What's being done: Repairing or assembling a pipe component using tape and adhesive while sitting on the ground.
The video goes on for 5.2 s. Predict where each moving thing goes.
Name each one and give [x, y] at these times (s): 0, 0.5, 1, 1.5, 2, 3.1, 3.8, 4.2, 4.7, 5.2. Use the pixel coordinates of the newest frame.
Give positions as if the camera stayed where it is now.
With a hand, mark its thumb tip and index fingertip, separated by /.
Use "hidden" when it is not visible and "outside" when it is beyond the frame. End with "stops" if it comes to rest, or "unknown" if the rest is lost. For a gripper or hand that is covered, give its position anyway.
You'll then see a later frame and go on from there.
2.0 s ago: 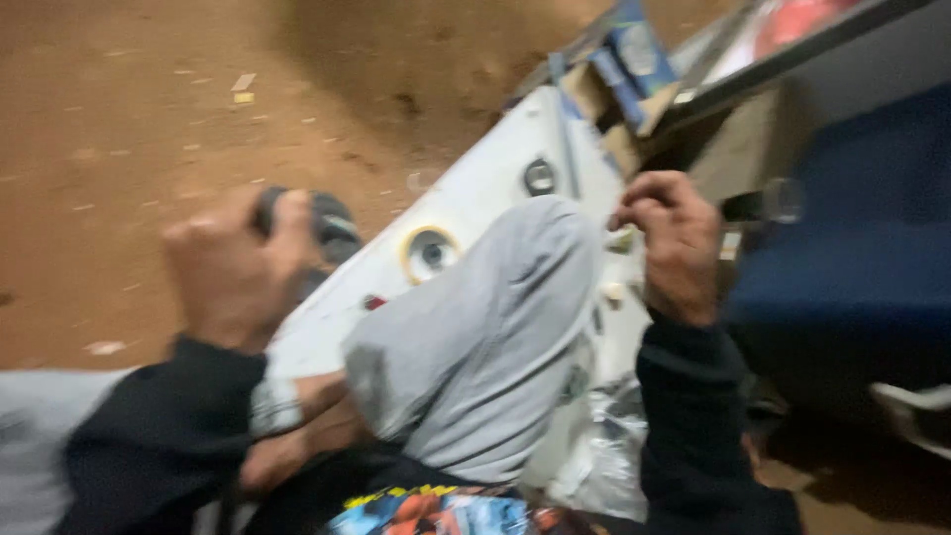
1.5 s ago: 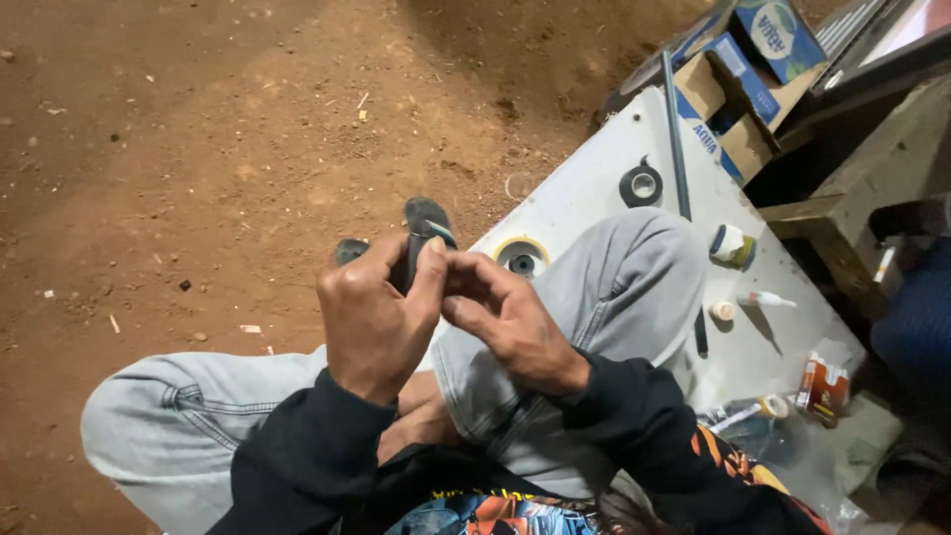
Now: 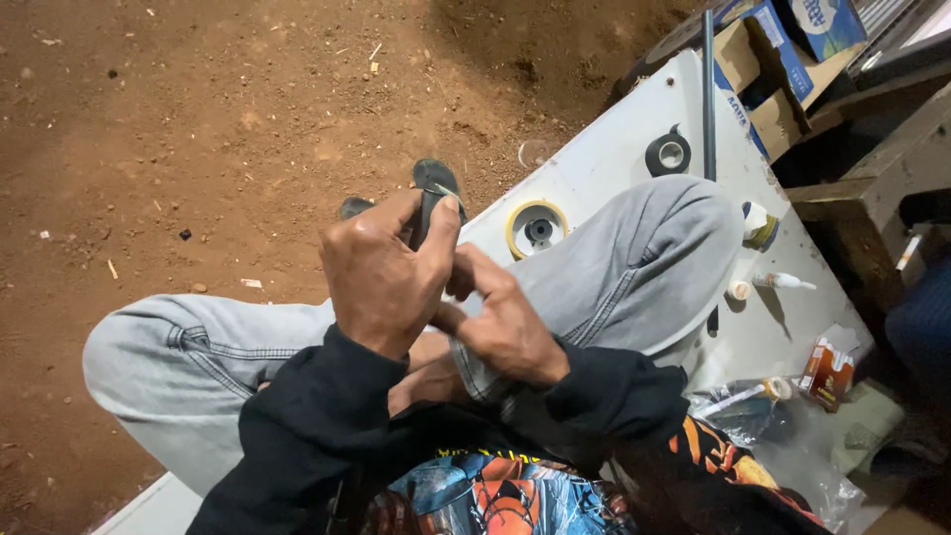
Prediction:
black pipe: [425, 220] [416, 221] [409, 223] [396, 217] [376, 371] [397, 356] [412, 368] [415, 371] [429, 379] [439, 385]
left hand: [447, 198]/[424, 233] [435, 204]/[423, 227] [429, 207]/[415, 230] [412, 200]/[406, 216] [424, 217]/[428, 230] [400, 266]/[440, 239] [427, 276]/[457, 253] [431, 277]/[456, 248] [441, 289]/[462, 299] [455, 303]/[481, 293]
right hand: [424, 303]/[435, 278] [461, 296]/[452, 292] [478, 282]/[477, 247] [458, 262]/[452, 250] [430, 248]/[420, 221] [454, 240]/[446, 243] [464, 262]/[450, 255] [468, 263]/[452, 258] [462, 264]/[456, 272] [453, 292]/[455, 278]

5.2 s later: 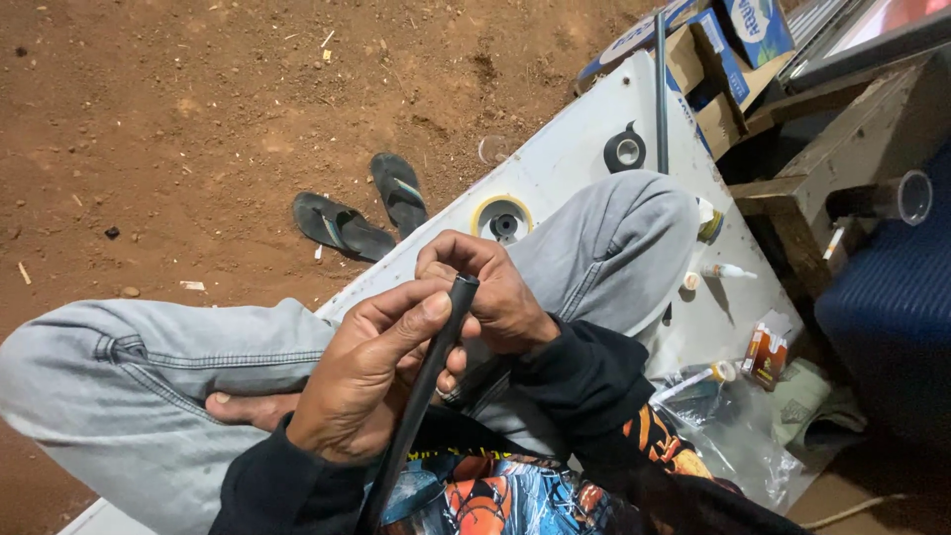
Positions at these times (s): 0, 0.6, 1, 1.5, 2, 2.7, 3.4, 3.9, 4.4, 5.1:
black pipe: [422, 389] [397, 380] [398, 361] [392, 300] [391, 308] [414, 370] [423, 368] stops
left hand: [437, 304]/[461, 294] [419, 285]/[441, 265] [420, 264]/[440, 246] [389, 280]/[395, 261] [386, 286]/[392, 270] [435, 294]/[452, 275] [443, 298]/[457, 275] [445, 300]/[465, 281] stops
right hand: [432, 293]/[432, 278] [484, 320]/[477, 304] [431, 341]/[430, 285] [410, 342]/[418, 346] [442, 333]/[443, 331] [526, 283]/[519, 296] [499, 333]/[504, 327] [516, 326]/[508, 324] [503, 338]/[502, 330] [521, 318]/[517, 316]

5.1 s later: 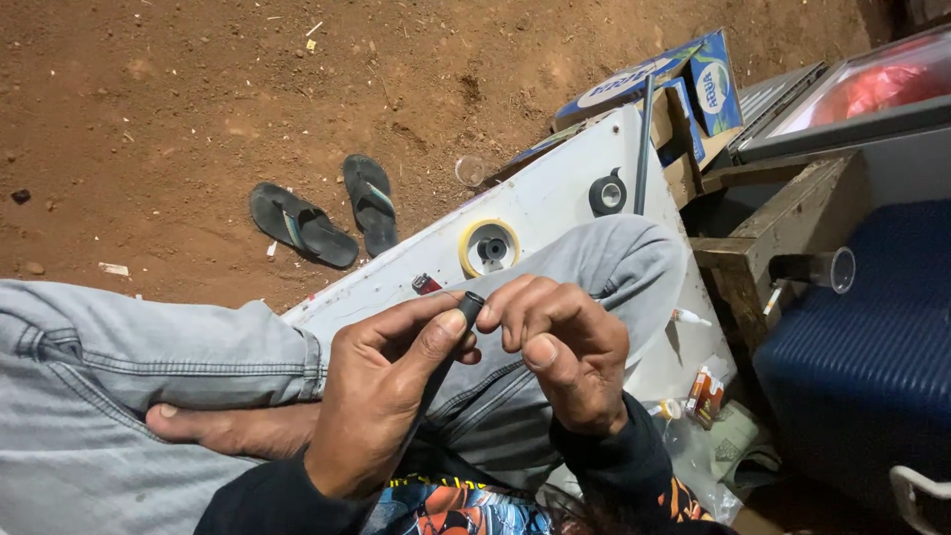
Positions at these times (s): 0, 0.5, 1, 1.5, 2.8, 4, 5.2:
black pipe: [428, 392] [422, 396] [421, 408] [417, 415] [410, 428] [399, 429] [394, 434]
thin thread: hidden hidden [491, 316] hidden hidden [484, 351] [484, 340]
left hand: [456, 324]/[471, 306] [453, 324]/[467, 304] [452, 328]/[475, 316] [448, 332]/[474, 326] [450, 343]/[480, 358] [435, 327]/[461, 367] [427, 324]/[466, 364]
right hand: [543, 346]/[530, 344] [545, 343]/[533, 338] [558, 338]/[542, 339] [527, 357]/[522, 347] [505, 381]/[510, 361] [509, 387]/[515, 367] [560, 372]/[550, 368]

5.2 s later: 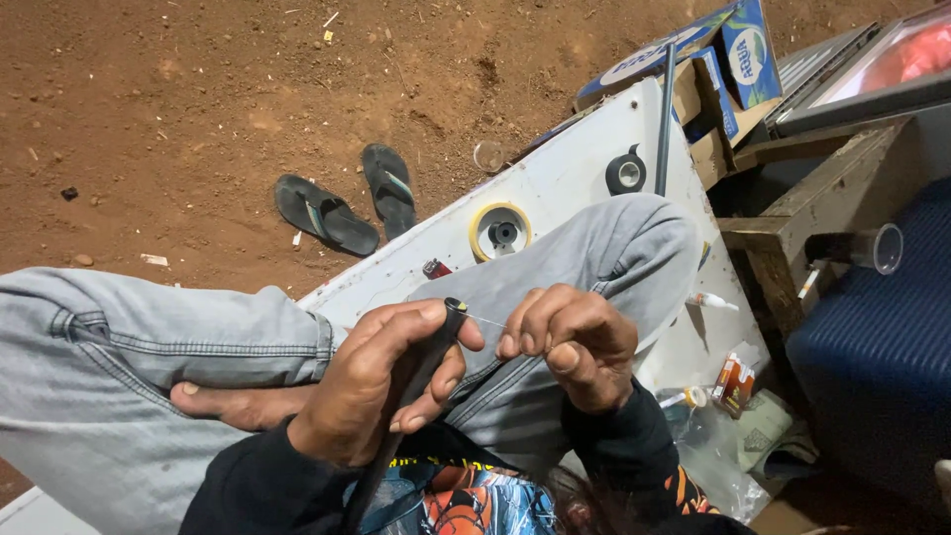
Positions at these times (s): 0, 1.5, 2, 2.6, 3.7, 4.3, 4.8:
right hand: [564, 353]/[555, 349] [544, 359]/[537, 353] [536, 358]/[529, 351] [530, 353]/[526, 346] [529, 351]/[522, 345] stops

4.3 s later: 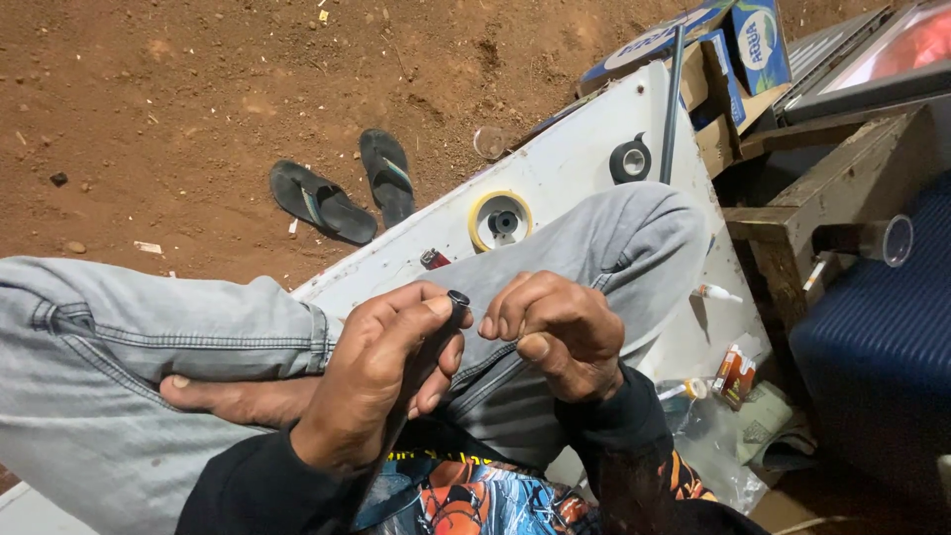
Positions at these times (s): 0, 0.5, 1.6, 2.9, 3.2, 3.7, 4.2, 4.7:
left hand: [439, 299]/[466, 325] [444, 305]/[467, 330] [451, 317]/[464, 327] [449, 306]/[462, 321] [445, 308]/[461, 326] [442, 309]/[460, 330] [453, 327]/[455, 327] [450, 319]/[460, 330]
right hand: [530, 344]/[522, 337] [529, 344]/[521, 336] [523, 348]/[518, 339] [507, 360]/[513, 348] [510, 356]/[514, 347] [502, 348]/[511, 337] [500, 353]/[511, 338] [502, 364]/[511, 345]

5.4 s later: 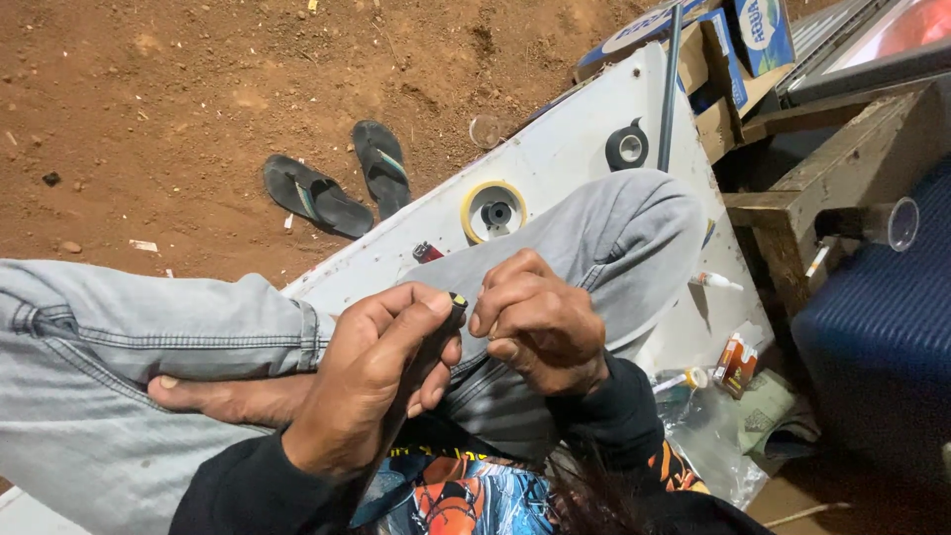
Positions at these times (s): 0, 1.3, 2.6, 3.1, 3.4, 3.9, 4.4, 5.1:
black pipe: [397, 409] [376, 386] [397, 395] [399, 392] [396, 391] [390, 393] [379, 399] [364, 380]
left hand: [435, 300]/[451, 322] [398, 271]/[411, 301] [421, 284]/[424, 317] [417, 288]/[433, 323] [412, 286]/[432, 322] [402, 281]/[418, 313] [394, 280]/[407, 311] [378, 260]/[389, 289]
right hand: [485, 350]/[498, 332] [543, 280]/[561, 249] [407, 124]/[412, 119] [506, 100]/[510, 85] [500, 311]/[484, 269] [487, 312]/[472, 276] [451, 296]/[450, 287] [469, 316]/[473, 294]

